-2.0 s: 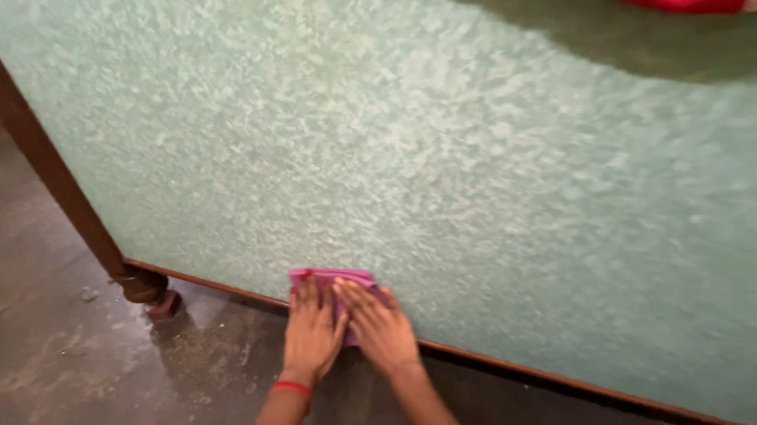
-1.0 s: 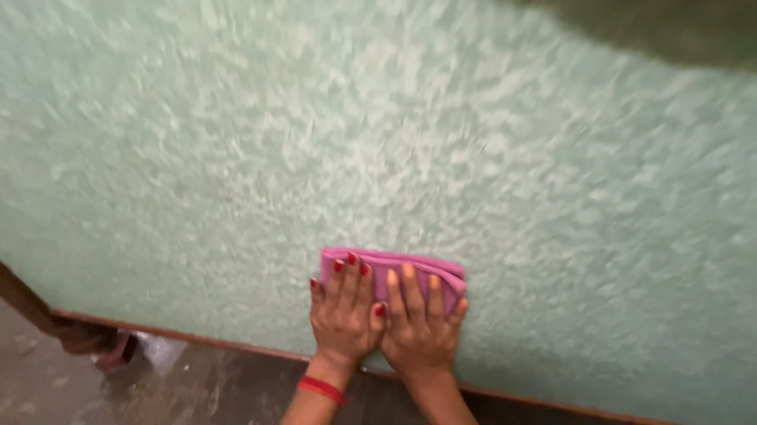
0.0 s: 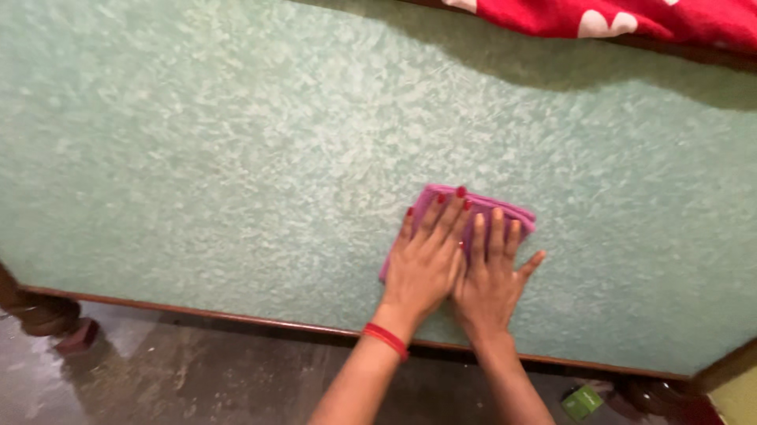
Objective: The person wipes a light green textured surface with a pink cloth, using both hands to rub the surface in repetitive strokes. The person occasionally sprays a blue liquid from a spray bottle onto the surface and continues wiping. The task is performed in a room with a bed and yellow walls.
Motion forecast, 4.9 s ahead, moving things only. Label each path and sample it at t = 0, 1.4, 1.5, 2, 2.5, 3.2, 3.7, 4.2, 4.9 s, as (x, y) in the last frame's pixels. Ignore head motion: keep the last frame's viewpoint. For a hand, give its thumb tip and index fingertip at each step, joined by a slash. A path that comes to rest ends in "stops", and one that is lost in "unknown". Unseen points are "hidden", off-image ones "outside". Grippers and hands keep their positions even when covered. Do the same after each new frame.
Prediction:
pink cloth: (457, 238) (496, 145) (553, 127) (438, 91) (220, 73) (451, 181) (393, 286) (375, 256) (333, 256)
left hand: (460, 251)/(463, 206) (468, 161)/(468, 106) (524, 144)/(536, 82) (413, 99)/(431, 21) (222, 83)/(187, 8) (440, 197)/(446, 150) (380, 301)/(383, 274) (364, 267)/(364, 235) (320, 268)/(309, 238)
right hand: (460, 250)/(482, 216) (480, 153)/(514, 100) (541, 130)/(588, 76) (432, 94)/(460, 29) (227, 80)/outside (446, 199)/(467, 162) (388, 302)/(401, 278) (371, 271)/(383, 240) (328, 272)/(340, 246)

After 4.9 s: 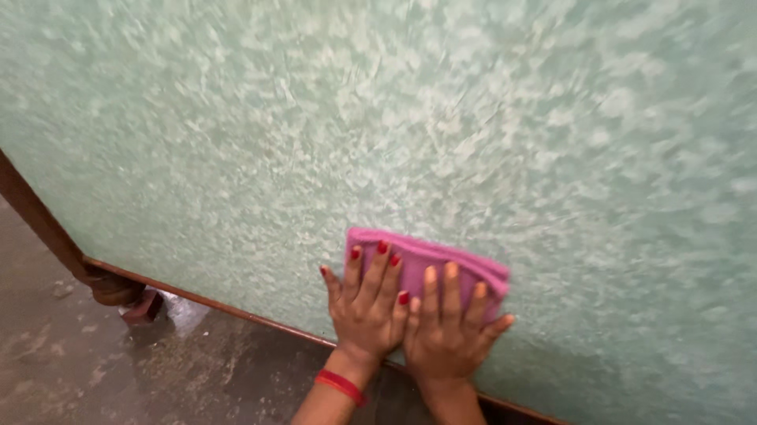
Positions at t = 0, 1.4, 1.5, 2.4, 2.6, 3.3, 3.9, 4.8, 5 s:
pink cloth: (423, 279) (526, 295) (506, 316) (522, 290) (548, 254) (494, 353) (565, 397) (684, 355) (750, 299)
left hand: (404, 291)/(394, 252) (509, 311)/(506, 269) (491, 334)/(489, 295) (506, 305)/(512, 256) (530, 276)/(537, 225) (486, 373)/(483, 336) outside/(600, 383) (754, 411)/(756, 333) outside
right hand: (414, 298)/(433, 267) (523, 318)/(542, 286) (503, 342)/(521, 312) (517, 309)/(543, 269) (543, 279)/(565, 238) (494, 379)/(506, 352) outside outside outside

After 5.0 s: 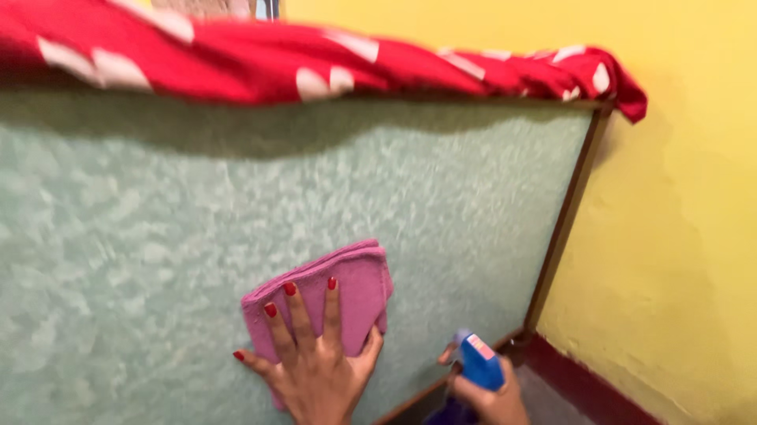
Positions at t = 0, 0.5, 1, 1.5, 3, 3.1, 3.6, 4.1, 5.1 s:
pink cloth: (319, 316) (286, 235) (393, 210) (434, 195) (411, 291) (400, 322) (281, 406) (448, 305) (508, 177)
blue spray bottle: (468, 387) (522, 248) (545, 252) (541, 290) (518, 382) (512, 394) (515, 412) (563, 378) (715, 205)
left hand: (374, 323)/(330, 281) (338, 267)/(312, 208) (425, 229)/(420, 169) (443, 215)/(448, 162) (443, 318)/(458, 275) (428, 347)/(447, 305) outside/(330, 382) (465, 338)/(493, 299) (539, 201)/(556, 158)
right hand: (455, 384)/(450, 360) (477, 239)/(475, 231) (498, 260)/(492, 256) (494, 285)/(482, 272) (478, 363)/(467, 351) (471, 376)/(462, 366) (476, 396)/(465, 386) (523, 352)/(510, 337) (671, 178)/(665, 175)

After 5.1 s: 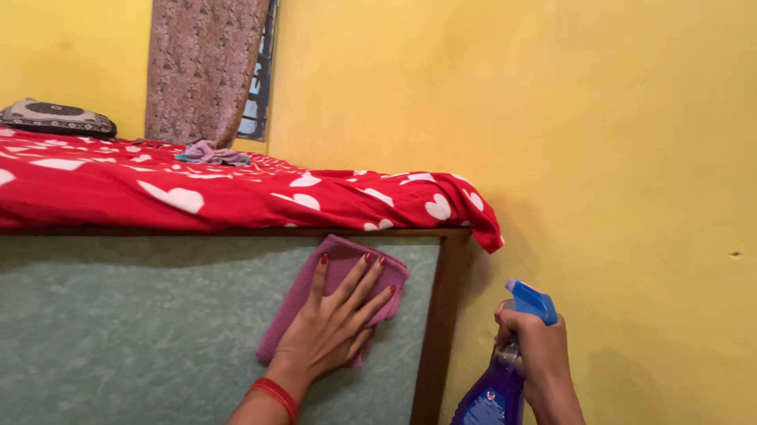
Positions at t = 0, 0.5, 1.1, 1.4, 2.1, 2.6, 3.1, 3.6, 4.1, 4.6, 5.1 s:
pink cloth: (337, 302) (437, 289) (429, 379) (428, 387) outside (322, 381) outside outside outside outside outside
blue spray bottle: (505, 366) (535, 403) outside outside outside outside outside outside outside outside hidden
left hand: (372, 334)/(389, 285) (464, 317)/(478, 279) (446, 412)/(466, 376) (446, 419)/(464, 384) outside (354, 416)/(376, 368) outside outside outside outside/(117, 417) outside
right hand: (505, 320)/(502, 316) (520, 395)/(522, 372) outside outside outside outside outside outside outside outside outside

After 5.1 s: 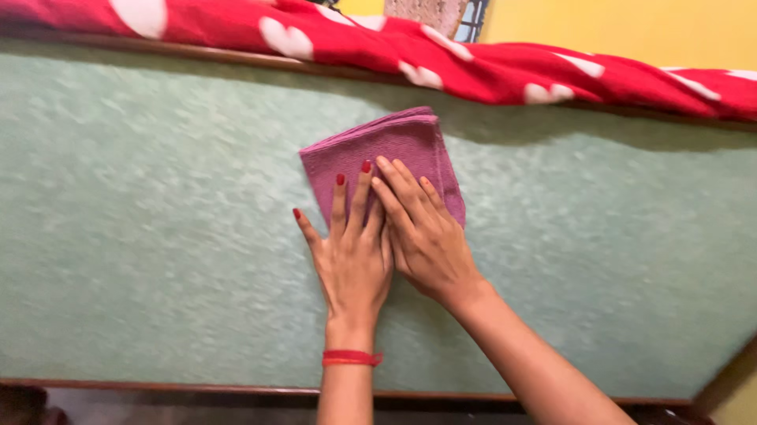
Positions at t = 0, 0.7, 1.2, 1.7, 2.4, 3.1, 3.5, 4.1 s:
pink cloth: (384, 183) (470, 155) (636, 170) (586, 262) (485, 247) (452, 347) (455, 321) (429, 384)
left hand: (388, 224)/(383, 186) (471, 184)/(463, 141) (623, 208)/(636, 153) (558, 284)/(576, 242) (461, 260)/(462, 222) (435, 357)/(433, 324) (439, 332)/(426, 301) (417, 399)/(404, 369)
right hand: (390, 221)/(374, 175) (478, 181)/(480, 134) (623, 205)/(651, 164) (564, 286)/(592, 256) (478, 250)/(478, 217) (445, 355)/(445, 321) (447, 335)/(451, 306) (425, 403)/(425, 370)

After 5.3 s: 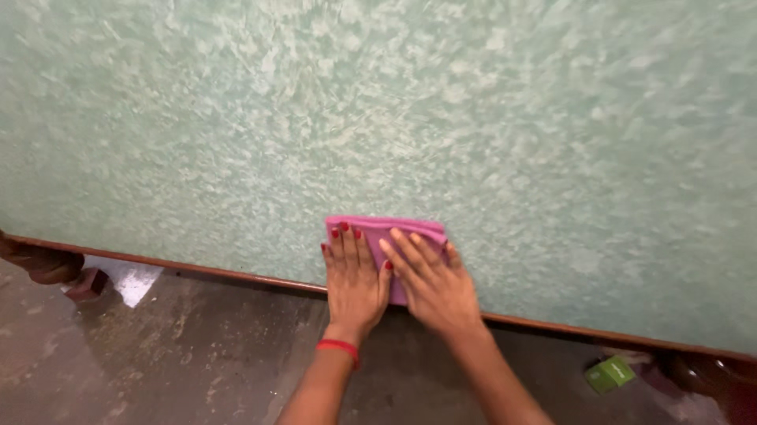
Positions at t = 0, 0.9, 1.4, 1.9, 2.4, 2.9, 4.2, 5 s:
pink cloth: (386, 257) (473, 278) (477, 281) (486, 242) (473, 279) (364, 286) (535, 207) (465, 307)
left hand: (389, 262)/(361, 228) (459, 293)/(457, 264) (461, 292)/(463, 261) (468, 255)/(462, 224) (455, 293)/(452, 267) (353, 303)/(345, 276) (516, 221)/(526, 182) (447, 321)/(456, 288)
right hand: (405, 271)/(387, 240) (464, 294)/(473, 275) (471, 295)/(478, 263) (476, 259)/(484, 230) (463, 296)/(470, 274) (360, 305)/(359, 281) (520, 228)/(539, 198) (458, 324)/(467, 294)

